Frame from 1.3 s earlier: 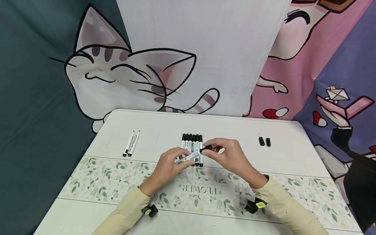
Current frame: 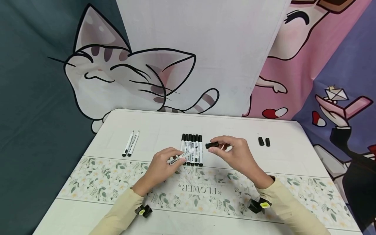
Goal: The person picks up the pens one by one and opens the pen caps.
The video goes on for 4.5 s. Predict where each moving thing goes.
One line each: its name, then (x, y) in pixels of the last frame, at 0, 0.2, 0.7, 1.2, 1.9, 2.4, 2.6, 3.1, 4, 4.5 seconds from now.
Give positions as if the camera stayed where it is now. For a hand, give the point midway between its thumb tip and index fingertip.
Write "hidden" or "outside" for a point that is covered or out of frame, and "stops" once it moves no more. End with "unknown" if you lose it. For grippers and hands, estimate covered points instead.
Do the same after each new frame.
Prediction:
white marker pen: (183, 155) (177, 153) (155, 139) (130, 133) (124, 140) (126, 141) stops
black pen cap: (212, 145) (216, 143) (226, 141) (234, 138) (244, 135) (250, 134) (254, 132) (263, 129) (275, 133) (273, 138)
left hand: (184, 158) (178, 155) (153, 143) (128, 134) (122, 140) (122, 142) (123, 142) (121, 138) (146, 143) (157, 148)
right hand: (210, 147) (215, 146) (226, 143) (236, 140) (246, 138) (253, 137) (257, 135) (267, 132) (276, 134) (275, 140)

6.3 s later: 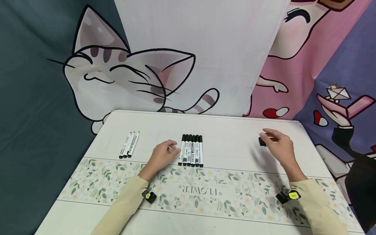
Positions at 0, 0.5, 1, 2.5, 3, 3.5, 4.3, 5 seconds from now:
white marker pen: (182, 153) (182, 153) (182, 152) (179, 145) (184, 153) (188, 159) stops
black pen cap: (184, 138) (184, 138) (184, 138) (187, 132) (196, 142) (204, 150) stops
left hand: (178, 147) (181, 149) (182, 151) (178, 149) (185, 154) (189, 161) (194, 163) (194, 162)
right hand: (263, 132) (242, 136) (226, 141) (216, 143) (211, 143) (203, 150) (201, 153) (202, 156)

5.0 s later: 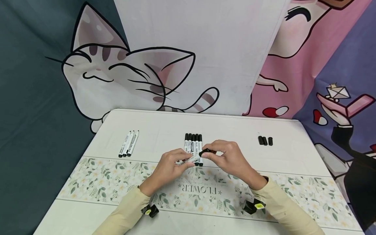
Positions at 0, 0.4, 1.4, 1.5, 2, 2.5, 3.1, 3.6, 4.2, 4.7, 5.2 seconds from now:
white marker pen: (190, 159) (190, 161) (190, 160) (190, 160) (191, 161) (183, 158) (166, 150) (144, 140) (124, 135) (121, 139) (121, 142)
black pen cap: (206, 151) (206, 153) (206, 154) (206, 154) (207, 155) (214, 147) (225, 144) (231, 142) (240, 141) (249, 140) (256, 138)
left hand: (194, 162) (194, 162) (193, 162) (193, 162) (192, 162) (187, 160) (168, 151) (146, 143) (123, 135) (118, 138) (118, 142)
right hand: (201, 155) (202, 156) (202, 156) (202, 157) (203, 157) (213, 149) (225, 146) (233, 144) (242, 144) (251, 143) (257, 141)

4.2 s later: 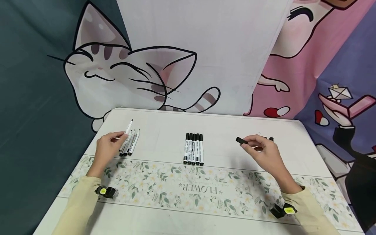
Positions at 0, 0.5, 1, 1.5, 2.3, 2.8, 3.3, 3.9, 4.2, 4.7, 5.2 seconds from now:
white marker pen: (126, 133) (123, 138) (123, 141) (124, 141) stops
black pen cap: (241, 141) (250, 140) (257, 138) (264, 135) (275, 131) (276, 137) (276, 140) stops
left hand: (124, 134) (119, 137) (119, 141) (120, 141) (125, 138) (139, 142) (153, 146) (168, 148) (175, 146) (184, 146) (186, 148)
right hand: (243, 144) (252, 143) (258, 141) (267, 138) (277, 134) (279, 139) (278, 141) (277, 141) (277, 140) (262, 134) (238, 135)

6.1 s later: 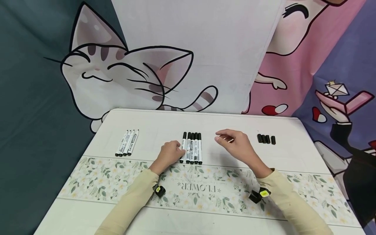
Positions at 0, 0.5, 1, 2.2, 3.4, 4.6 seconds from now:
white marker pen: (183, 150) (179, 147) (177, 144) (188, 154) stops
black pen cap: (184, 135) (185, 133) (187, 131) (202, 146) (206, 151) (208, 148)
left hand: (181, 149) (177, 148) (176, 147) (187, 158) (193, 162) (190, 160)
right hand: (216, 137) (216, 137) (215, 136) (201, 147) (202, 153) (206, 150)

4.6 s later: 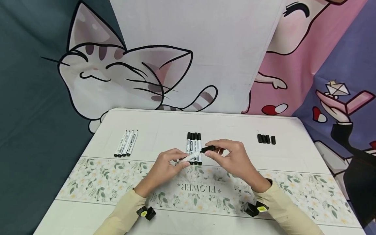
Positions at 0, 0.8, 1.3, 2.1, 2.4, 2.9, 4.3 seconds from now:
white marker pen: (188, 158) (154, 140) (131, 134) (117, 138) (117, 140) (118, 141) hidden
black pen cap: (208, 149) (223, 144) (232, 140) (247, 138) (253, 136) (258, 134) (280, 129)
left hand: (189, 161) (154, 143) (130, 136) (113, 139) (113, 141) (114, 142) (125, 135)
right hand: (206, 151) (222, 145) (233, 142) (248, 140) (254, 139) (260, 137) (282, 131)

